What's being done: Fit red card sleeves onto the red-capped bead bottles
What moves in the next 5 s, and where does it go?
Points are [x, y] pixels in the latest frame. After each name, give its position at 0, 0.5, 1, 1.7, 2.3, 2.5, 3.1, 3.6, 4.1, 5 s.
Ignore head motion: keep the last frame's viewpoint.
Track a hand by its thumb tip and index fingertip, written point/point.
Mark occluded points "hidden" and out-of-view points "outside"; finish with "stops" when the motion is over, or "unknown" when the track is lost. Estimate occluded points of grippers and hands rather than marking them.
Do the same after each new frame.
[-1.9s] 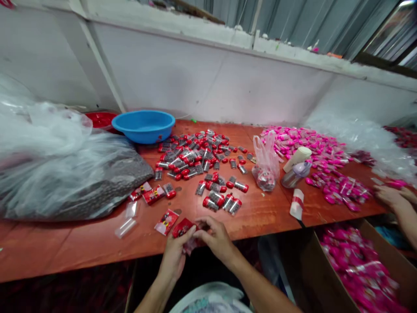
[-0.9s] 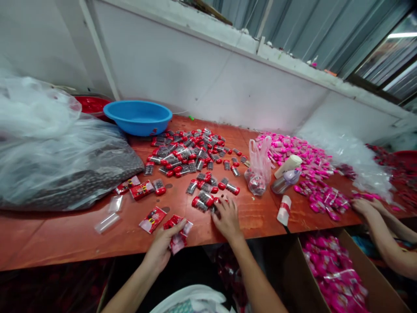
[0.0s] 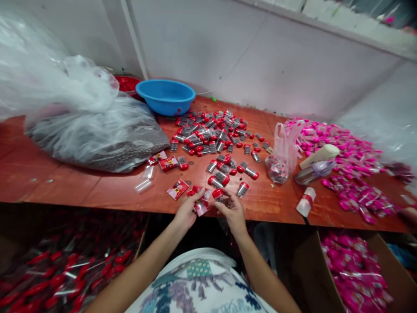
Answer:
stack of red card sleeves: [199, 199] [197, 201] [193, 200] [192, 193] [199, 190] [200, 189] [205, 187] [208, 193] [208, 201] [209, 203]
red-capped bead bottle: [222, 197] [217, 201] [214, 200] [209, 201] [220, 198] [221, 197] [225, 197] [220, 196] [233, 193] [264, 193]
left hand: [205, 190]/[202, 189] [203, 189]/[199, 189] [201, 190]/[198, 191] [204, 190]/[198, 188] [212, 196]/[207, 192] [212, 193]/[208, 188] [218, 195]/[213, 190] [221, 198]/[216, 192] [218, 197]/[215, 195] [216, 194]/[212, 194]
right hand: [217, 202]/[221, 189] [213, 205]/[218, 191] [211, 205]/[214, 191] [206, 208]/[210, 194] [212, 203]/[214, 197] [213, 202]/[217, 196] [216, 201]/[219, 196] [216, 206]/[220, 190] [237, 200]/[238, 192] [238, 190]/[246, 183]

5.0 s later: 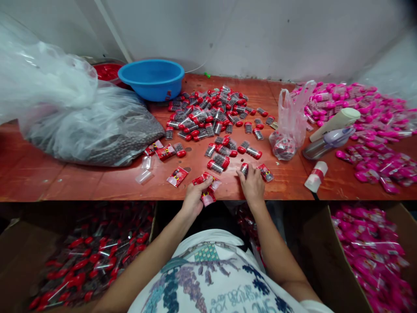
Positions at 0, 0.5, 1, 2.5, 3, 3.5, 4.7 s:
stack of red card sleeves: [207, 188] [202, 185] [199, 183] [204, 179] [211, 183] [212, 189] [192, 184]
red-capped bead bottle: [244, 170] [222, 183] [218, 184] [216, 181] [223, 183] [258, 174] [257, 175]
red-capped bead bottle: [214, 166] [214, 166] [214, 166] [214, 166] [214, 166] [214, 166] [222, 178]
left hand: [213, 179]/[209, 179] [206, 174]/[204, 174] [206, 173]/[201, 172] [219, 187]/[213, 172] [225, 189]/[219, 178] [221, 184]/[218, 177] [197, 175]/[194, 176]
right hand: [238, 172]/[246, 164] [220, 190]/[223, 175] [216, 191]/[218, 176] [220, 192]/[223, 184] [224, 196]/[227, 177] [256, 180]/[259, 171] [224, 183]/[223, 177]

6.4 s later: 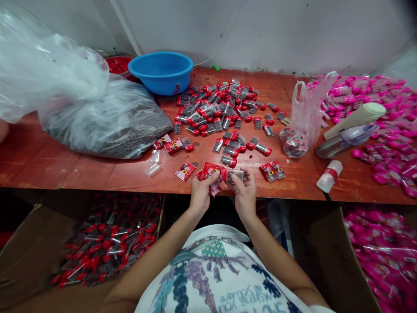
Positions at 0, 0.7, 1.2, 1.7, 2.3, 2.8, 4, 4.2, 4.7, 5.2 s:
stack of red card sleeves: [210, 175] [208, 173] [207, 170] [207, 170] [212, 173] [214, 177] [203, 181] stops
red-capped bead bottle: [231, 176] [233, 180] [226, 179] [223, 177] [226, 177] [224, 176] [261, 175] stops
red-capped bead bottle: [229, 161] [229, 161] [229, 161] [229, 161] [229, 161] [229, 161] [229, 161] [226, 162] [226, 170] [218, 177]
left hand: [219, 173]/[214, 170] [219, 173]/[214, 169] [219, 173]/[213, 169] [223, 179]/[215, 168] [228, 181]/[221, 174] [228, 182]/[224, 176] [212, 177]/[209, 174] [205, 174]/[201, 172] [202, 171]/[199, 170] [203, 170]/[200, 170]
right hand: [235, 176]/[242, 171] [234, 182]/[243, 182] [227, 185]/[230, 178] [227, 187]/[229, 178] [229, 185]/[231, 178] [228, 188]/[229, 173] [220, 176]/[216, 168] [223, 166]/[225, 159] [220, 178]/[224, 164] [217, 187]/[219, 169]

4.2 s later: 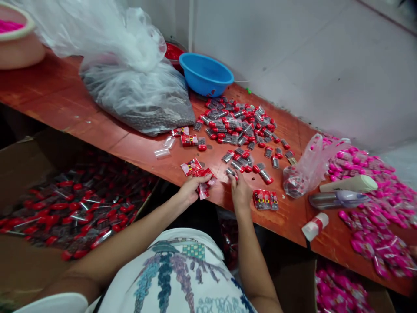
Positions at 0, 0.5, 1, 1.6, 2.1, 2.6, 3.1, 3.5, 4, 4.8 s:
stack of red card sleeves: [204, 183] [203, 181] [206, 181] [208, 178] [209, 176] [211, 176] [214, 175] [213, 177] [217, 184] [217, 189]
red-capped bead bottle: [232, 174] [230, 181] [222, 185] [221, 188] [222, 188] [221, 185] [223, 185] [223, 186] [225, 187] [259, 194]
left hand: [212, 177]/[209, 174] [210, 173]/[207, 171] [211, 173]/[209, 171] [217, 174]/[210, 170] [219, 173]/[212, 170] [224, 183]/[217, 169] [226, 186]/[220, 170] [226, 188]/[219, 172] [229, 193]/[225, 180] [227, 188]/[225, 180]
right hand: [230, 177]/[233, 171] [224, 187]/[231, 175] [220, 193]/[227, 178] [221, 194]/[223, 178] [222, 196]/[224, 183] [226, 197]/[226, 183] [226, 196]/[228, 186] [226, 197]/[231, 186] [229, 196]/[236, 185] [255, 198]/[257, 194]

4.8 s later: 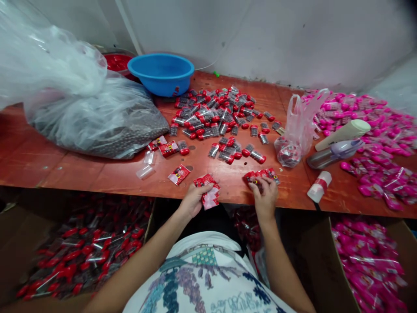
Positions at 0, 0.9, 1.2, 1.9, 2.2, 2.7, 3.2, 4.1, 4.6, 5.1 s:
stack of red card sleeves: [208, 190] [191, 184] [194, 184] [197, 184] [196, 183] [197, 181] [205, 188] [188, 180] [187, 183] [193, 184]
red-capped bead bottle: [225, 157] [221, 167] [217, 181] [216, 185] [217, 187] [214, 185] [213, 185] [243, 180] stops
red-capped bead bottle: [214, 150] [214, 150] [214, 150] [214, 150] [214, 150] [214, 150] [214, 150] [214, 150] [210, 170] [210, 185]
left hand: [216, 186]/[214, 178] [195, 174]/[191, 173] [197, 174]/[194, 173] [204, 175]/[199, 172] [208, 180]/[201, 170] [210, 182]/[204, 170] [218, 189]/[212, 176] [194, 172]/[190, 171] [191, 171]/[187, 172] [195, 171]/[191, 173]
right hand: [249, 184]/[251, 179] [215, 172]/[215, 169] [213, 185]/[216, 171] [213, 189]/[214, 176] [212, 191]/[217, 183] [216, 195]/[217, 180] [219, 194]/[219, 182] [217, 162]/[209, 154] [208, 175]/[206, 166] [208, 192]/[209, 176]

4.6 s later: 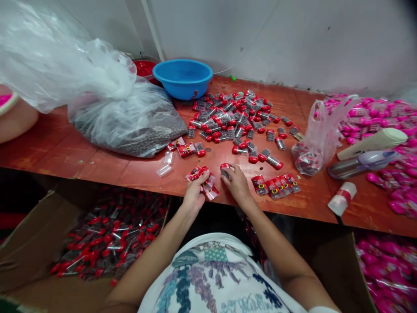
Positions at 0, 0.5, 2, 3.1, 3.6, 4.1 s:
stack of red card sleeves: [207, 183] [212, 184] [217, 180] [222, 182] [222, 183] [224, 188]
red-capped bead bottle: [226, 171] [228, 187] [234, 187] [237, 189] [236, 185] [235, 184]
left hand: [210, 172]/[206, 172] [214, 172]/[210, 173] [232, 186]/[221, 170] [235, 187]/[227, 172] [237, 188]/[231, 182] [238, 189]/[233, 185]
right hand: [225, 176]/[223, 168] [228, 194]/[229, 178] [235, 196]/[235, 183] [236, 195]/[237, 186] [237, 193]/[239, 186] [237, 194]/[241, 183]

